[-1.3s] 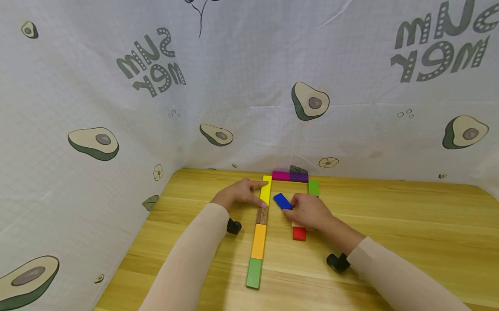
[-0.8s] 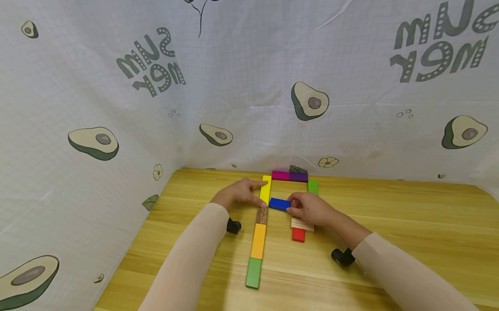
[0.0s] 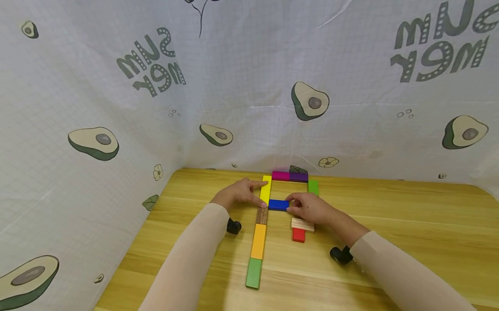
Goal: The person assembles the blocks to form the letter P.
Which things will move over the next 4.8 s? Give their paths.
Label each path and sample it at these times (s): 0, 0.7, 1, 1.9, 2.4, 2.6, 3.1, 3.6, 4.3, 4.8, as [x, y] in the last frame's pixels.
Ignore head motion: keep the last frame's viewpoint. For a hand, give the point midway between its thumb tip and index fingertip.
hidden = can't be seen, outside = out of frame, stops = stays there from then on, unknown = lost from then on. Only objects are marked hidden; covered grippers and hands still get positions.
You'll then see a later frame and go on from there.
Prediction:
small red block: [299, 234] [299, 234] [299, 234] [299, 234] [298, 236] [298, 236] [299, 230] [304, 211] [295, 206] [294, 207]
right hand: [296, 208] [295, 208] [298, 207] [315, 243] [311, 243] [310, 244] [312, 237] [316, 216] [308, 209] [307, 210]

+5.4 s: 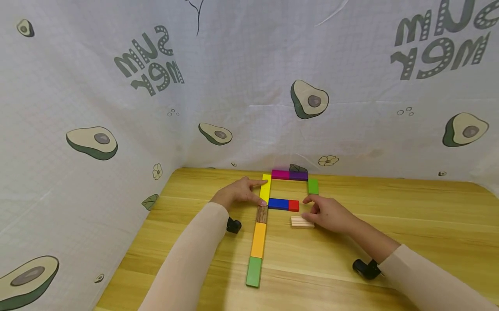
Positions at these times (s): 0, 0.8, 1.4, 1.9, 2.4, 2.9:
light striped wooden block: [302, 221] [300, 229] [303, 226] [311, 207] stops
right hand: [312, 212] [311, 233] [314, 231] [323, 212] stops

